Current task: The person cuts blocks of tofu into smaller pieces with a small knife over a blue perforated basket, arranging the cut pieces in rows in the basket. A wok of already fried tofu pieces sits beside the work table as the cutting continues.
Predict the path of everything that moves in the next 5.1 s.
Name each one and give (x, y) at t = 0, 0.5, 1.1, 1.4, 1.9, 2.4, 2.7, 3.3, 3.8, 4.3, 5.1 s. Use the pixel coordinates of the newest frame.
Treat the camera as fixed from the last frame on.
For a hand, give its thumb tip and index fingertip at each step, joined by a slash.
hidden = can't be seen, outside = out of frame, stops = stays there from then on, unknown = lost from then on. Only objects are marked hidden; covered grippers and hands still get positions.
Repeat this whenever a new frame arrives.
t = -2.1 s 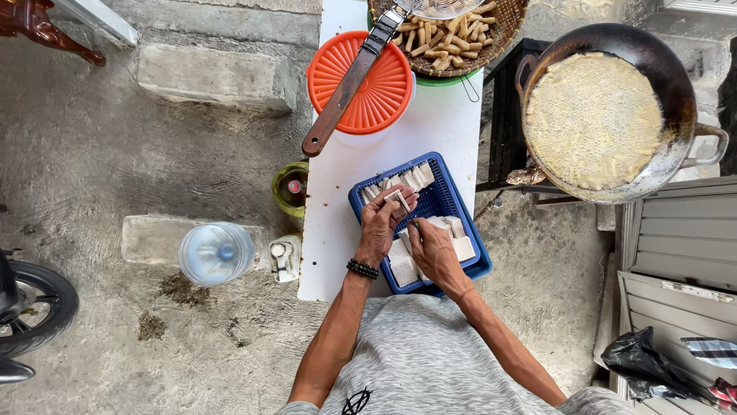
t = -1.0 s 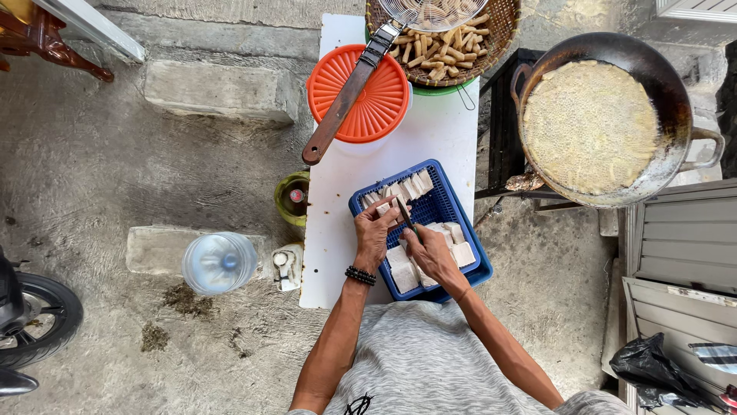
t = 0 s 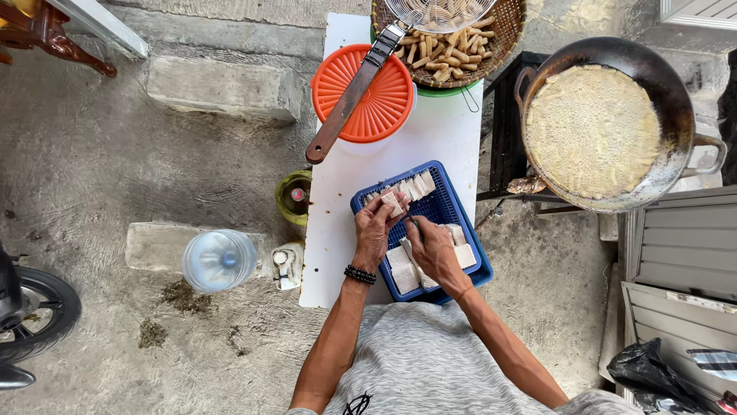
small green-handled knife: (407, 213) (405, 214) (403, 212) (416, 218) (429, 183) (406, 214) (406, 215) (404, 214) (404, 215) (426, 196) (408, 227)
left hand: (391, 204)/(394, 189) (396, 206)/(401, 193) (395, 208)/(394, 195) (398, 209)/(396, 197) (393, 203)/(392, 194) (395, 204)/(399, 190) (396, 205)/(400, 191) (397, 209)/(406, 197) (399, 211)/(398, 197) (408, 208)/(412, 194) (396, 207)/(393, 194)
right hand: (411, 225)/(410, 225) (405, 227)/(411, 234) (405, 226)/(410, 235) (409, 225)/(411, 235) (412, 196)/(423, 188) (411, 228)/(412, 228) (409, 229)/(410, 230) (406, 230)/(405, 241) (406, 227)/(411, 234) (412, 204)/(419, 207) (408, 230)/(412, 236)

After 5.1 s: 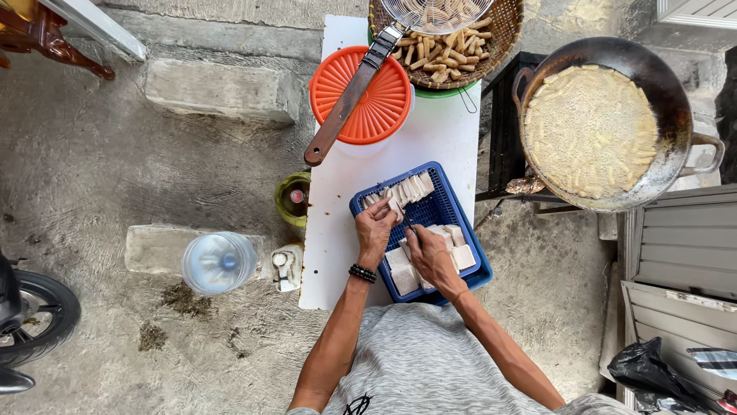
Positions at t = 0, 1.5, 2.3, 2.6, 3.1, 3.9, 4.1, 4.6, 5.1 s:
small green-handled knife: (408, 228) (487, 205) (497, 235) (495, 234) (503, 230) (420, 231) (415, 221) (416, 217) (417, 225)
white tofu block: hidden (454, 237) (452, 238) (454, 240) (461, 249) (401, 212) (401, 212) (391, 211) (387, 213)
left hand: (396, 208)/(392, 195) (452, 239)/(449, 215) (465, 261)/(462, 252) (462, 261)/(465, 254) (463, 254)/(458, 241) (405, 209)/(411, 195) (406, 212)/(412, 196) (406, 214)/(406, 200) (402, 212)/(400, 200)
right hand: (408, 231)/(411, 237) (471, 206)/(479, 200) (484, 237)/(487, 232) (481, 237)/(486, 232) (487, 231)/(491, 224) (418, 237)/(417, 233) (417, 236)/(419, 239) (419, 234)/(408, 237) (413, 232)/(414, 243)

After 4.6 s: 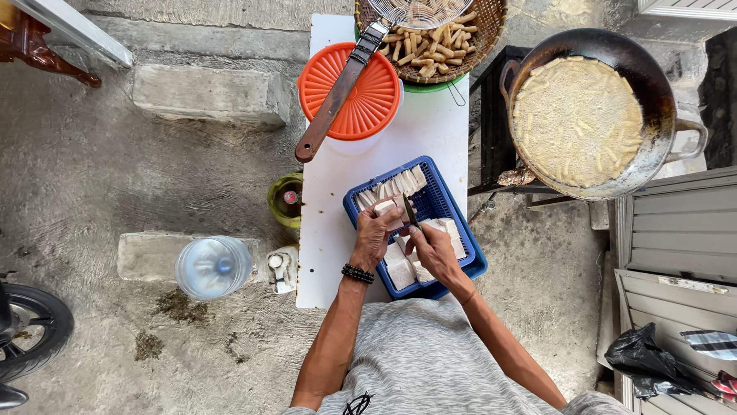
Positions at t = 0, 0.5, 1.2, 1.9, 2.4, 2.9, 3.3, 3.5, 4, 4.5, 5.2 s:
small green-handled knife: (410, 212) (411, 220) (406, 182) (397, 212) (400, 209) (401, 210) (396, 209) (417, 204) (412, 178) (400, 216) (393, 205)
white tofu block: (385, 207) (381, 209) (368, 204) (382, 199) (377, 202) (375, 204) (375, 205) (380, 204) (379, 199) (379, 198) (387, 200)
left hand: (400, 210)/(399, 196) (396, 208)/(394, 196) (377, 194)/(373, 193) (387, 201)/(391, 188) (393, 201)/(393, 190) (389, 202)/(386, 191) (389, 205)/(386, 192) (396, 205)/(391, 193) (391, 189)/(382, 191) (381, 197)/(385, 184) (386, 201)/(395, 187)
right hand: (413, 229)/(403, 233) (408, 227)/(409, 239) (392, 195)/(407, 176) (402, 226)/(404, 226) (403, 223)/(395, 236) (403, 223)/(408, 230) (398, 224)/(400, 235) (411, 212)/(412, 217) (398, 192)/(409, 180) (399, 222)/(400, 223) (398, 219)/(398, 233)

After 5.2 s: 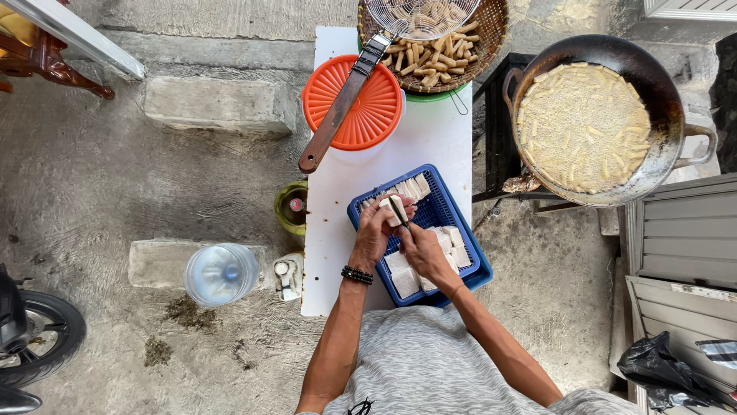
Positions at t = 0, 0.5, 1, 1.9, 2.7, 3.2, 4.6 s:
small green-handled knife: (397, 213) (404, 216) (434, 201) (407, 215) (409, 215) (405, 215) (406, 225)
white tofu block: (391, 209) (377, 214) (405, 210) (396, 203) (383, 213) (380, 215) (393, 208)
left hand: (390, 210)/(399, 195) (398, 210)/(393, 197) (416, 214)/(414, 197) (399, 207)/(400, 192) (400, 210)/(401, 198) (397, 211)/(394, 199) (397, 211)/(394, 197)
right hand: (402, 227)/(403, 240) (404, 226)/(408, 234) (414, 205)/(420, 204) (409, 229)/(412, 235) (409, 229)/(402, 239) (406, 229)/(407, 241) (407, 233)/(411, 237)

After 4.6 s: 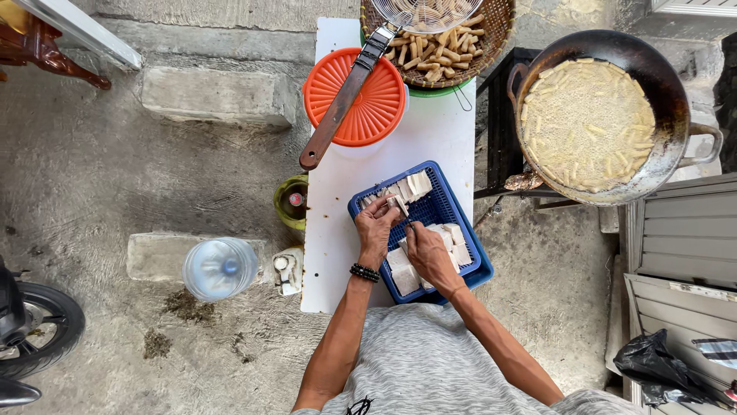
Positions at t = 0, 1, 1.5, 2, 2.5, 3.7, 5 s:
small green-handled knife: (407, 221) (410, 217) (444, 186) (448, 180) (477, 219) (435, 237) (408, 226)
white tofu block: (394, 204) (396, 207) (416, 187) hidden hidden hidden hidden
white tofu block: hidden hidden hidden (439, 241) (435, 238) (400, 219) (385, 218)
left hand: (398, 207)/(394, 194) (394, 207)/(398, 195) (410, 185)/(415, 178) (433, 231)/(428, 217) (442, 252)/(440, 227) (406, 222)/(406, 202) (400, 219)/(396, 207)
right hand: (407, 230)/(411, 233) (408, 229)/(414, 236) (423, 194)/(428, 194) (436, 187)/(443, 178) (463, 224)/(467, 218) (431, 245)/(428, 235) (410, 238)/(412, 239)

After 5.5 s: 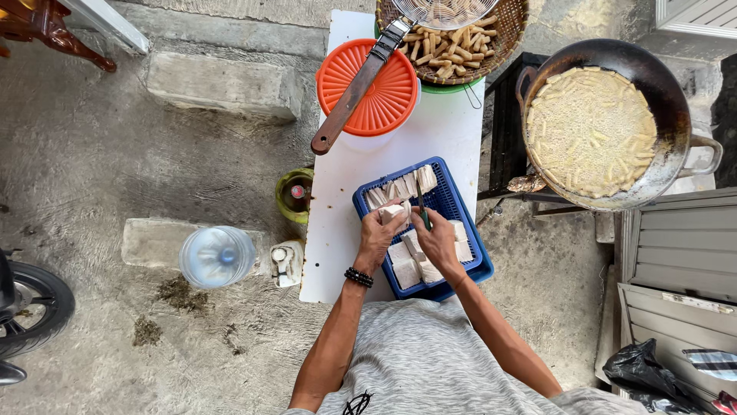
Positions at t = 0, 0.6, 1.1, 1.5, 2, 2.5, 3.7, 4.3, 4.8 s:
small green-handled knife: (421, 205) (399, 193) (390, 216) (391, 214) (388, 211) (405, 199) (387, 211) (388, 211) (410, 199)
white tofu block: (390, 213) (358, 204) (375, 206) (378, 207) (367, 208) (378, 211) (376, 204) (367, 207) (385, 208)
left hand: (404, 215)/(401, 201) (362, 198)/(356, 191) (378, 205)/(382, 193) (384, 208)/(388, 196) (382, 209)/(380, 195) (390, 210)/(381, 195) (381, 208)/(385, 194) (382, 206)/(376, 194) (398, 210)/(394, 198)
right hand: (412, 213)/(414, 210) (383, 207)/(397, 188) (394, 228)/(395, 228) (392, 225)/(394, 232) (393, 226)/(396, 234) (392, 208)/(397, 205) (389, 227)/(393, 228) (389, 224)/(394, 231) (397, 209)/(398, 206)

